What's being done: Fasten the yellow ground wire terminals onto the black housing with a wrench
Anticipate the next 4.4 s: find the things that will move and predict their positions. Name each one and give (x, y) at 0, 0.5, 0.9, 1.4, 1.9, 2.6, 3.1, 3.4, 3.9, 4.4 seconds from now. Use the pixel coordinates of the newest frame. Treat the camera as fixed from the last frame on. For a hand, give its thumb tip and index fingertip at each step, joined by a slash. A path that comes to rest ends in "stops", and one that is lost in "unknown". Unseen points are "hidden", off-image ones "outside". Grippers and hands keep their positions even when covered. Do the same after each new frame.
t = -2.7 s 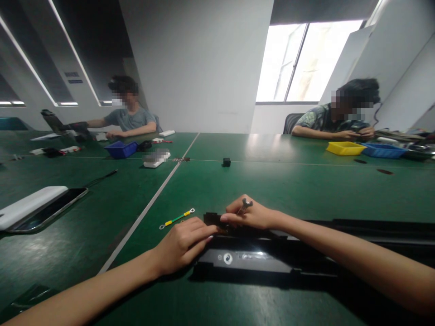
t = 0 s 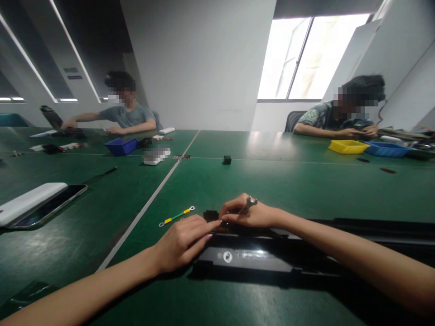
right hand: (223, 220)/(221, 223) (221, 215)/(233, 227) (223, 215)/(237, 226) (223, 217)/(240, 225) (223, 219)/(240, 225) (222, 214)/(235, 226) (222, 215)/(236, 228) (222, 219)/(237, 227) (223, 212)/(237, 225) (223, 208)/(237, 223)

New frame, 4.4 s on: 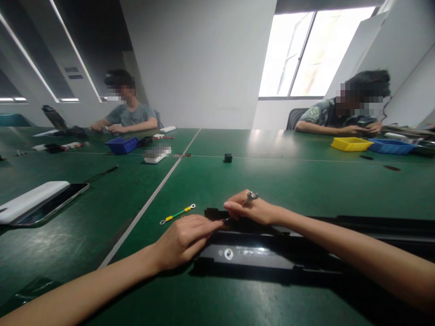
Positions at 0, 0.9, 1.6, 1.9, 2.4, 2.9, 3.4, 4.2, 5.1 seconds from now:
right hand: (224, 205)/(237, 221) (221, 209)/(235, 222) (222, 209)/(237, 222) (222, 216)/(240, 223) (221, 213)/(239, 223) (223, 203)/(235, 219) (222, 209)/(236, 223) (220, 216)/(237, 223) (225, 209)/(233, 221)

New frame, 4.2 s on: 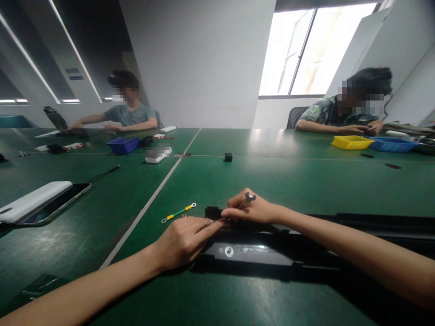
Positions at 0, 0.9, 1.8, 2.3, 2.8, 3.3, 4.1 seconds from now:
right hand: (221, 214)/(238, 221) (226, 207)/(234, 219) (224, 215)/(234, 223) (226, 200)/(237, 221) (225, 202)/(233, 220) (226, 203)/(235, 221) (224, 213)/(235, 222)

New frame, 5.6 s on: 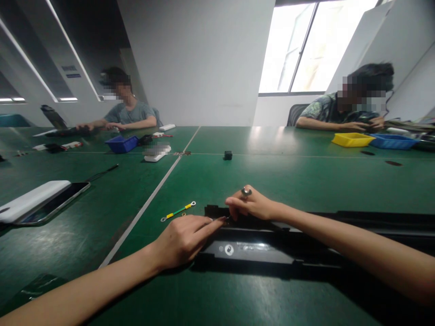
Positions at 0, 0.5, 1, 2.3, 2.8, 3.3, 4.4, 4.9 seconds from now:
small silver wrench: (243, 201) (242, 201) (243, 201) (241, 198) (247, 207) (246, 204) (244, 209) (245, 210)
right hand: (223, 202)/(234, 220) (222, 205)/(233, 220) (223, 203)/(235, 220) (223, 198)/(234, 219) (236, 194)/(234, 215) (238, 188)/(244, 205) (238, 191)/(248, 206) (236, 199)/(250, 213)

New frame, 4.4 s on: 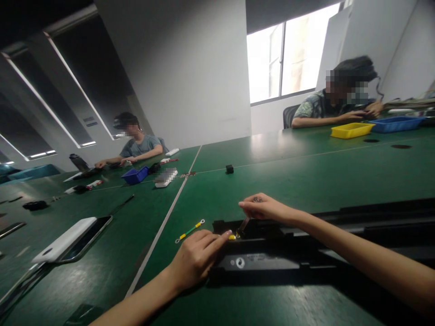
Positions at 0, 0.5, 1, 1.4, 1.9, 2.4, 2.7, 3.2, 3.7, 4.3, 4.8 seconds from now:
right hand: (237, 204)/(251, 217) (236, 212)/(253, 223) (237, 215)/(253, 226) (240, 203)/(251, 221) (236, 212)/(249, 224) (235, 217)/(248, 229) stops

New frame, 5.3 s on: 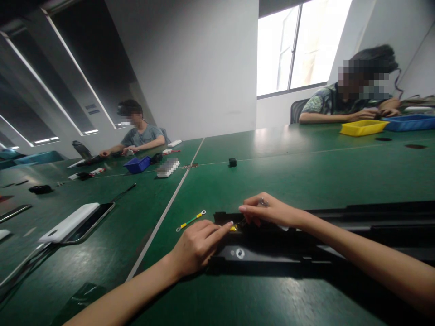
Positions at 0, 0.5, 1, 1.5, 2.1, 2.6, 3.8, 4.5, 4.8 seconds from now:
small silver wrench: (252, 215) (256, 207) (253, 212) (244, 207) stops
right hand: (238, 209)/(249, 224) (245, 193)/(254, 214) (238, 218)/(249, 220) (239, 207)/(237, 211) (239, 207)/(237, 212) (240, 209)/(239, 213) (239, 207)/(240, 212) (241, 211)/(240, 218) (242, 205)/(240, 212)

